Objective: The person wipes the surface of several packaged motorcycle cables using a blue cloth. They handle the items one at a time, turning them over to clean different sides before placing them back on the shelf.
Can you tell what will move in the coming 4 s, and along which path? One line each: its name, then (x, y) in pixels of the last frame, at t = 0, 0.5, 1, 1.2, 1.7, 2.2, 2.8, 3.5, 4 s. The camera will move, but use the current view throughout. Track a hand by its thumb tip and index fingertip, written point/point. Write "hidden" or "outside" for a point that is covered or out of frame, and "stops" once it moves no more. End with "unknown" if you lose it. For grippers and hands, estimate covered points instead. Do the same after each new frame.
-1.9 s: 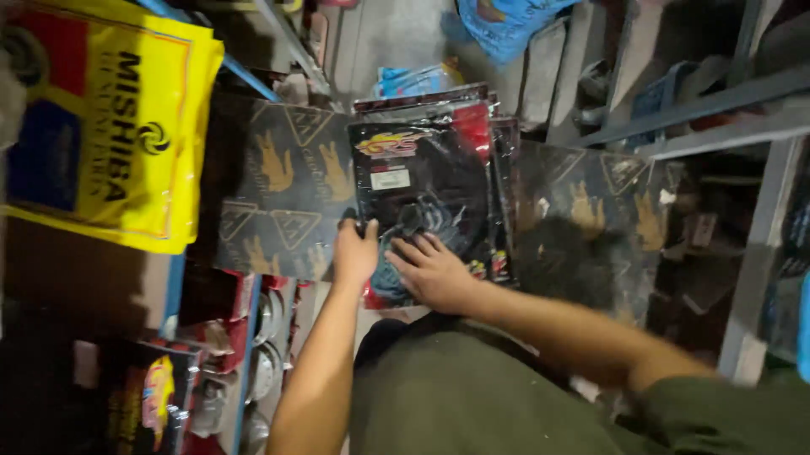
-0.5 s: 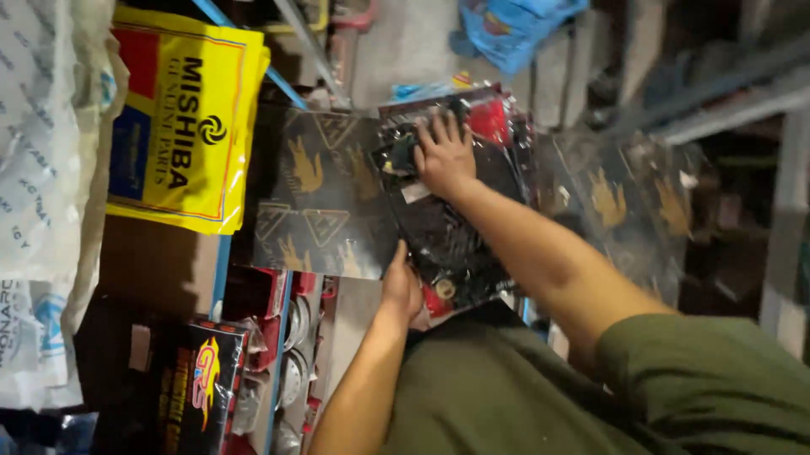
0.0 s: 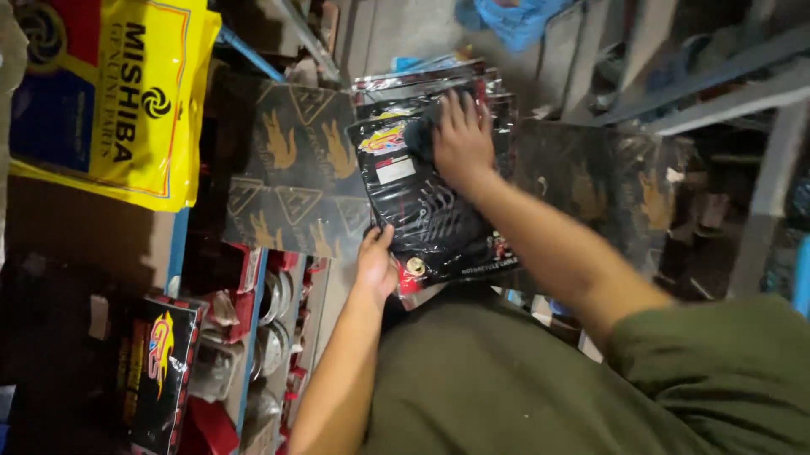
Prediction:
blue cloth: (430, 128) (469, 285) (462, 254) (448, 194) (384, 128) (463, 180) (509, 248) (424, 160) (391, 103)
black cable packet with red corners: (433, 196) (456, 165) (447, 192) (438, 212) (440, 211) (429, 210) (438, 201) (439, 203) (440, 195)
left hand: (392, 224)/(389, 223) (418, 241)/(462, 224) (416, 220)/(384, 207) (406, 228)/(391, 226) (385, 227)/(391, 231) (387, 218)/(391, 222) (399, 208)/(398, 202) (400, 242)/(375, 217) (386, 216)/(391, 220)
right hand: (432, 137)/(436, 107) (452, 263)/(484, 198) (467, 255)/(466, 213) (449, 191)/(449, 148) (403, 137)/(399, 105) (460, 207)/(453, 177) (512, 243)/(524, 225) (431, 216)/(413, 185) (405, 141)/(381, 116)

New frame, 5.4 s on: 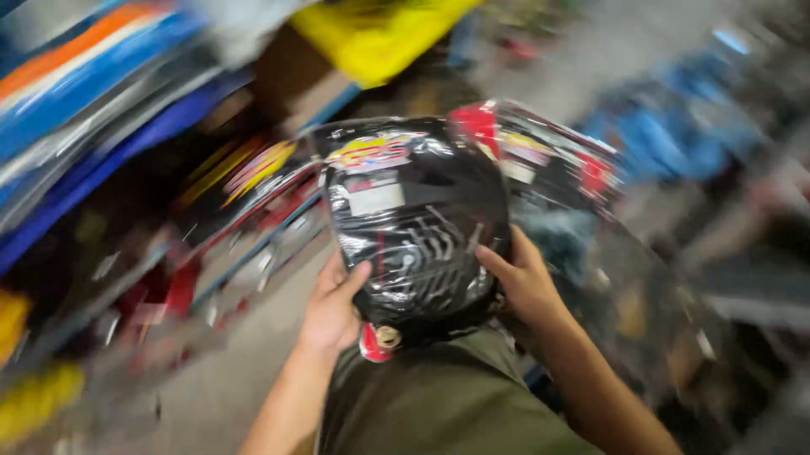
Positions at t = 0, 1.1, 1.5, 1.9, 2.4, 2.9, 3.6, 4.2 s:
blue cloth: (559, 244) (559, 244) (559, 244) (613, 268) (631, 217) (672, 134) (604, 215) (540, 271)
black cable packet with red corners: (418, 227) (289, 210) (311, 204) (285, 175) stops
black cable packet with red corners: (557, 171) (557, 171) (557, 171) (557, 171) (607, 212) (608, 214) (585, 247) (570, 234)
left hand: (372, 259)/(367, 234) (242, 267)/(265, 291) (290, 252)/(313, 265) (499, 240)/(496, 234) (526, 210)/(510, 196) (525, 207)/(503, 210) (503, 217)/(491, 225) (501, 217)/(488, 208)
right hand: (474, 249)/(482, 225) (341, 175)/(350, 171) (384, 174)/(389, 169) (546, 256)/(550, 246) (559, 230)/(574, 202) (609, 160)/(618, 153) (558, 223)/(570, 209) (496, 270)/(504, 259)

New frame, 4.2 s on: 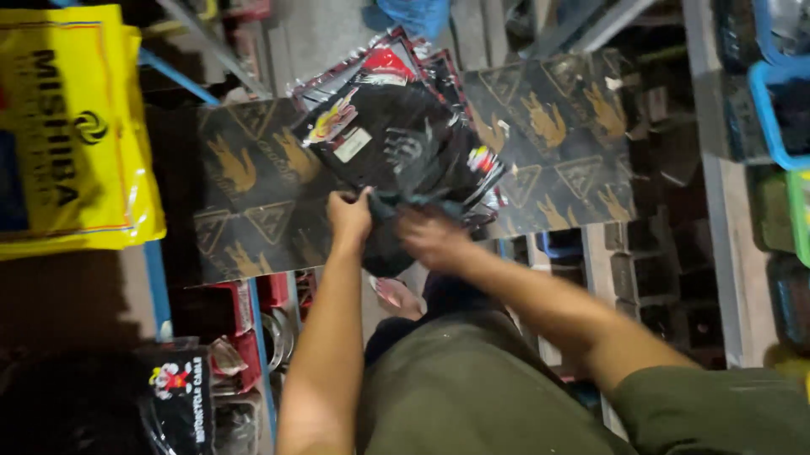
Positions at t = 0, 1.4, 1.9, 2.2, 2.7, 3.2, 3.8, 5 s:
blue cloth: (400, 222) (366, 99) (491, 121) (430, 164) (413, 52) (423, 12) (426, 191) (405, 51)
black cable packet with red corners: (400, 158) (389, 132) (429, 180) (436, 169) (446, 154) (447, 152) (434, 184) (428, 162)
left hand: (364, 194)/(351, 199) (335, 187)/(337, 186) (393, 214)/(352, 204) (392, 220)/(365, 207) (399, 211)/(373, 209) (398, 211)/(376, 209) (381, 226)/(363, 218) (378, 211)/(379, 214)
right hand: (402, 235)/(395, 223) (359, 209)/(353, 168) (479, 167)/(475, 133) (423, 219)/(415, 192) (398, 136)/(387, 121) (402, 104)/(388, 77) (421, 233)/(407, 207) (401, 122)/(391, 93)

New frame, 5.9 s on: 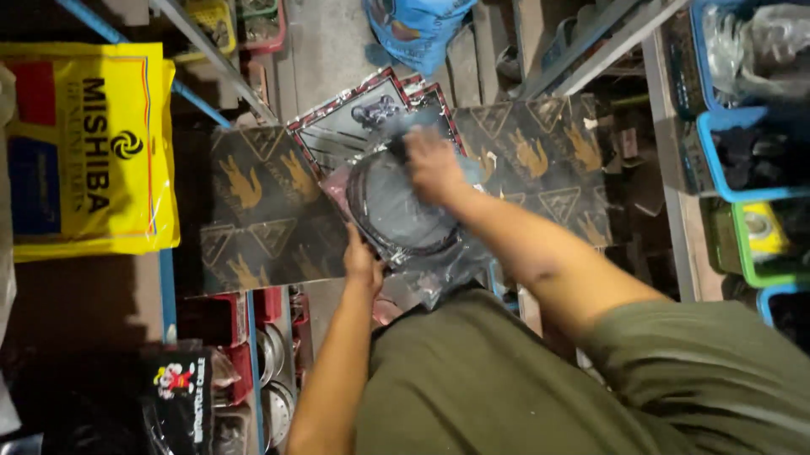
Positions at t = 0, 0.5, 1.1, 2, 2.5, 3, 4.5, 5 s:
blue cloth: (415, 136) (393, 209) (448, 43) (402, 112) (469, 209) (263, 397) (263, 397) (397, 206)
black cable packet with red corners: (408, 212) (398, 202) (449, 180) (429, 179) (410, 183) (334, 264) (216, 367) (140, 424)
cable packet with checkered border: (352, 133) (352, 133) (352, 133) (352, 133) (352, 133) (352, 133) (352, 133) (342, 193)
left hand: (351, 220)/(367, 224) (363, 224)/(351, 224) (401, 205)/(379, 192) (362, 197)/(375, 200) (398, 214)/(392, 210) (298, 339)/(300, 328) outside (332, 254)/(303, 261)
right hand: (411, 168)/(402, 144) (409, 201)/(408, 174) (453, 112)/(417, 69) (379, 157)/(366, 132) (482, 210)/(473, 199) (372, 242)/(374, 224) (215, 330)/(202, 319) (417, 212)/(431, 180)

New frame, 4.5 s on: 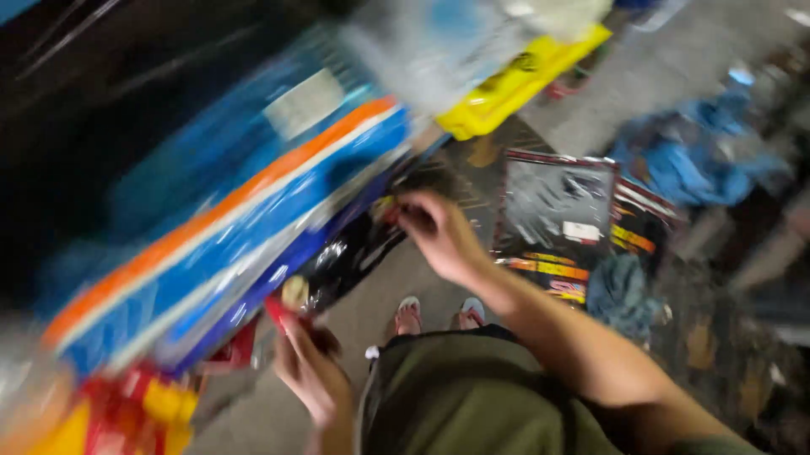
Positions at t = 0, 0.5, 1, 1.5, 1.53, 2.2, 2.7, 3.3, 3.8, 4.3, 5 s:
blue cloth: (623, 293) (569, 247) (672, 136) (586, 119) (590, 126) (594, 230) (618, 265) (682, 226) (650, 111) (619, 148) (640, 263)
black cable packet with red corners: (342, 253) (275, 223) stops
cable packet with checkered border: (554, 227) (509, 207) (623, 173) (611, 176) (615, 174) (571, 201) (562, 214) (621, 196) (633, 173) (633, 185) (582, 221)
left hand: (285, 320)/(316, 320) (458, 243)/(425, 232) (510, 231)/(505, 222) (498, 246)/(498, 240) (498, 245)/(498, 240) (499, 238)/(491, 236) (498, 239)/(496, 230) (559, 239)/(572, 221) (523, 220)/(518, 188) (522, 201)/(509, 209) (506, 225)/(499, 219)
right hand: (400, 225)/(397, 211) (552, 264)/(581, 250) (607, 191)/(606, 162) (517, 174)/(512, 163) (513, 184)/(507, 173) (547, 272)/(557, 249) (571, 289)/(593, 271) (634, 260)/(652, 247) (561, 172)/(563, 148) (547, 207)/(547, 186) (558, 277)/(572, 261)

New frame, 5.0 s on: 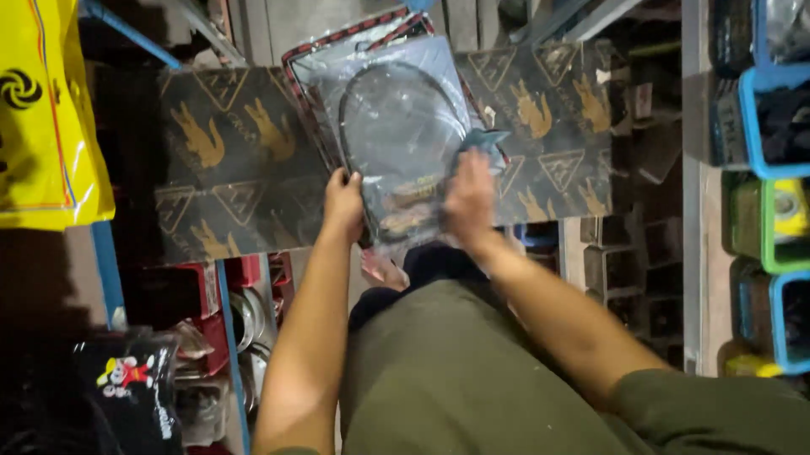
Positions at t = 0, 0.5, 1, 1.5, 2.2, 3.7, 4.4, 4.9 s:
blue cloth: (481, 145) (463, 150) (507, 66) outside (437, 50) hidden hidden (461, 233)
cable packet with checkered border: (399, 145) (390, 156) (399, 129) (416, 160) (392, 151) (203, 327) (192, 281) (125, 409)
left hand: (358, 178)/(352, 172) (367, 190)/(365, 176) (367, 132)/(333, 124) (356, 145)/(350, 148) (350, 160)/(346, 156) outside outside (325, 308)/(314, 297)
right hand: (441, 188)/(443, 163) (476, 183)/(466, 151) (474, 102)/(481, 79) (361, 77)/(356, 38) (415, 99)/(413, 73) (157, 310)/(132, 281) (182, 267)/(158, 247) (355, 241)/(348, 220)

